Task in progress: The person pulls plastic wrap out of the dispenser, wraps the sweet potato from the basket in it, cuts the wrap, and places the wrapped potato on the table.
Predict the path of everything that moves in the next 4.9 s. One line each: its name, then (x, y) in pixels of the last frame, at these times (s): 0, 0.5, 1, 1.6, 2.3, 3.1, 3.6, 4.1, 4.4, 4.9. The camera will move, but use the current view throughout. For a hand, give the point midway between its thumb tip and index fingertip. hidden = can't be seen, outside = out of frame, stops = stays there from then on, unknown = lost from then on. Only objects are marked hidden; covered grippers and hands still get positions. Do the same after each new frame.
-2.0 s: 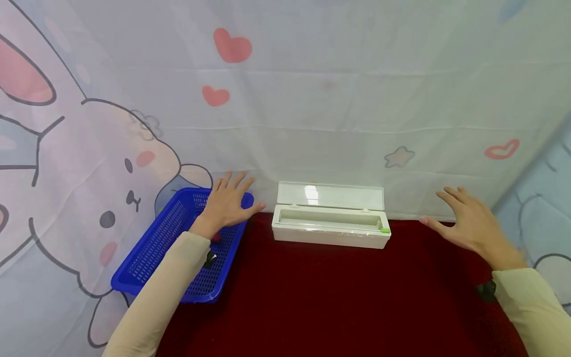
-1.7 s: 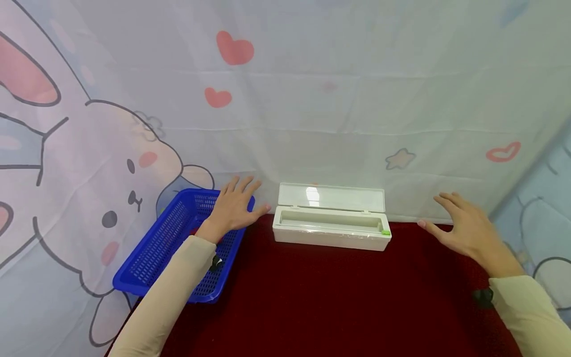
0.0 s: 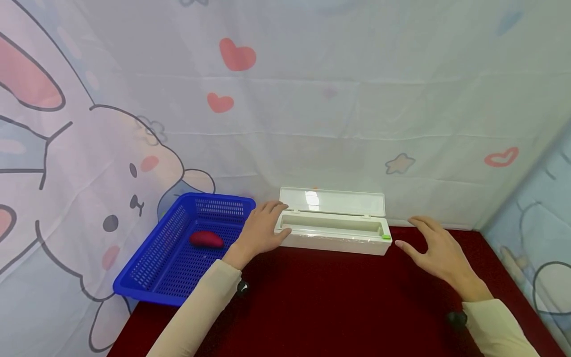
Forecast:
left hand: (287, 215) (290, 222) (288, 224) (286, 228) (283, 228) (282, 229) (283, 228) (282, 227) stops
right hand: (395, 229) (387, 234) (380, 238) (377, 240) (373, 239) (372, 240) (372, 239) (373, 237) stops

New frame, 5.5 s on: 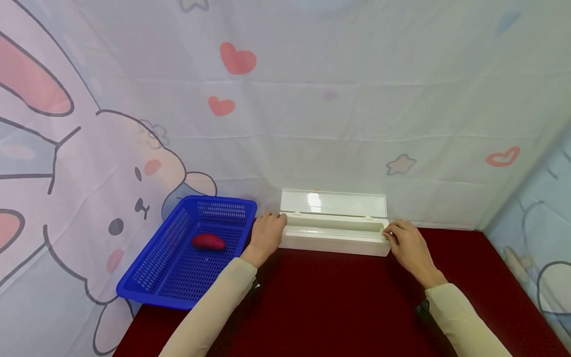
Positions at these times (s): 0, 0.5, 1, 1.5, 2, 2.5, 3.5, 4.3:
clear plastic wrap sheet: (335, 234) (335, 233) (335, 233) (335, 231) (336, 229) (336, 227) (336, 223) (337, 220)
left hand: (279, 223) (280, 221) (281, 219) (282, 219) (281, 218) (281, 214) (280, 207) (279, 202)
right hand: (377, 231) (377, 230) (378, 229) (379, 228) (381, 227) (382, 223) (384, 218) (386, 212)

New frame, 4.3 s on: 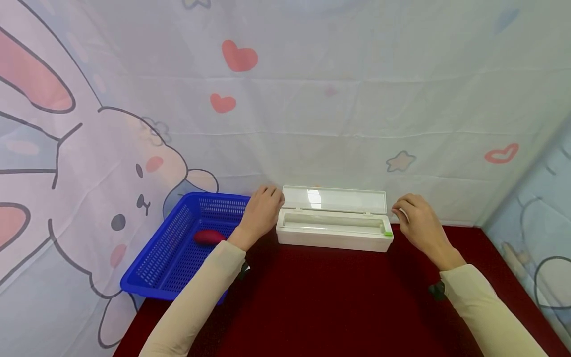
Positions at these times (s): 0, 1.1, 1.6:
left hand: (280, 199) (280, 189) (280, 184)
right hand: (386, 209) (388, 198) (390, 193)

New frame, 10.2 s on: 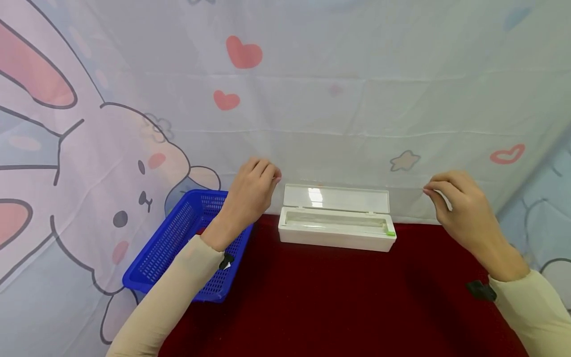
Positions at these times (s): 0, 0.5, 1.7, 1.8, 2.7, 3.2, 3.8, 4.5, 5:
clear plastic wrap sheet: (344, 205) (344, 211) (346, 231) (346, 232) (343, 248) (341, 258) (339, 266) (338, 276) (337, 279)
left hand: (277, 177) (275, 188) (276, 217) (276, 218) (278, 238) (277, 251) (279, 267) (278, 281) (277, 289)
right hand: (414, 188) (417, 201) (418, 232) (417, 234) (410, 258) (405, 273) (402, 289) (397, 308) (395, 314)

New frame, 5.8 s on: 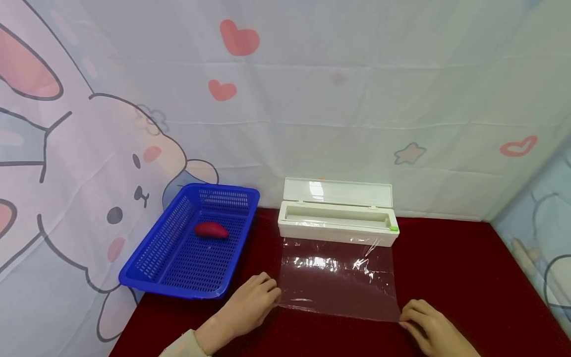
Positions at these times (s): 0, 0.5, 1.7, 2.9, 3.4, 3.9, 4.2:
left hand: (275, 293) (273, 291) (271, 292) (272, 272) (270, 260) (269, 248) (263, 240)

